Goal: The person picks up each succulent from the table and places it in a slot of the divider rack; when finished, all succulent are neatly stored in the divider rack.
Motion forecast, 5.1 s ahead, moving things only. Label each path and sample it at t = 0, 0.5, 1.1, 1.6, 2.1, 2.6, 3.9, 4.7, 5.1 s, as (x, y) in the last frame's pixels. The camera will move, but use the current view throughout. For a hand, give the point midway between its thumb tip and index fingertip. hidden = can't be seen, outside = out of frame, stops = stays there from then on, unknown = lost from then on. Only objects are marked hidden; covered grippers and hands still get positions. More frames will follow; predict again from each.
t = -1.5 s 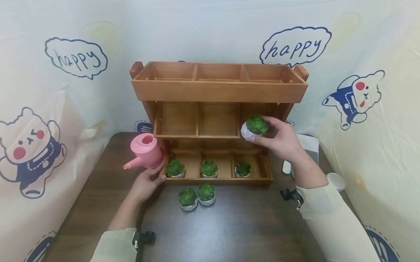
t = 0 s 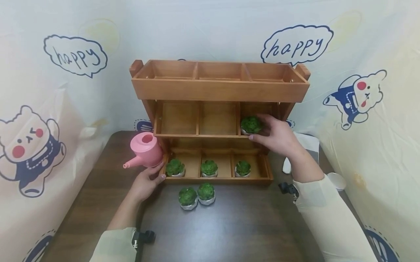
right hand: (247, 126) (253, 129) (249, 151) (229, 172) (219, 182) (212, 190) (199, 194) (200, 193) (201, 188)

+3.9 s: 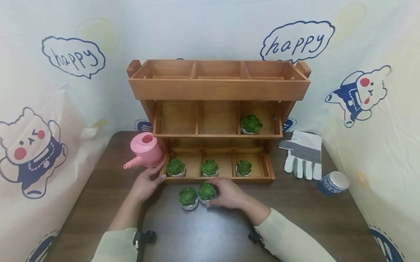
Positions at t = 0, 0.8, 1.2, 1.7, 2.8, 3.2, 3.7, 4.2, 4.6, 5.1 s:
green succulent in white pot: (207, 193) (208, 192) (209, 189) (211, 176) (209, 151) (210, 142) (211, 132) (209, 124) stops
right hand: (200, 194) (200, 193) (201, 188) (204, 177) (202, 151) (202, 142) (204, 132) (203, 124) stops

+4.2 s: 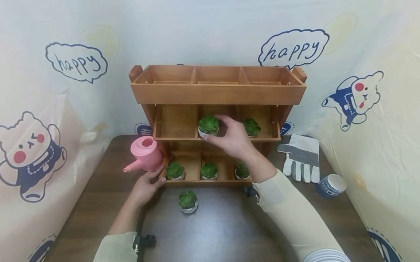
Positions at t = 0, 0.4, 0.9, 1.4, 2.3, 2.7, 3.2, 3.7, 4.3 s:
right hand: (203, 127) (201, 125) (201, 126) (202, 127) (210, 132) (211, 138) (209, 147) (204, 157) (197, 170)

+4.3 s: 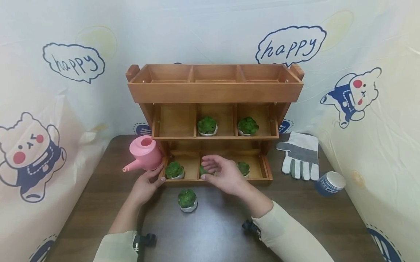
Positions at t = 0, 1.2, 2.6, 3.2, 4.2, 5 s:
green succulent in white pot: (188, 201) (188, 201) (189, 198) (185, 189) (178, 168) (172, 153)
right hand: (196, 169) (181, 195) (180, 199) (177, 189) (171, 169) (164, 152)

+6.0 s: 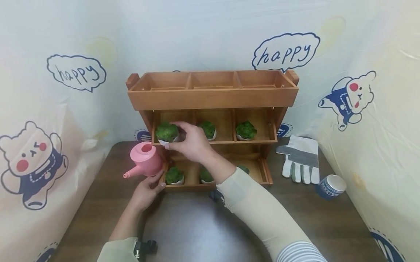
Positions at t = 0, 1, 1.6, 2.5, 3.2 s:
right hand: (161, 134) (159, 131) (164, 134) (172, 141) (186, 151)

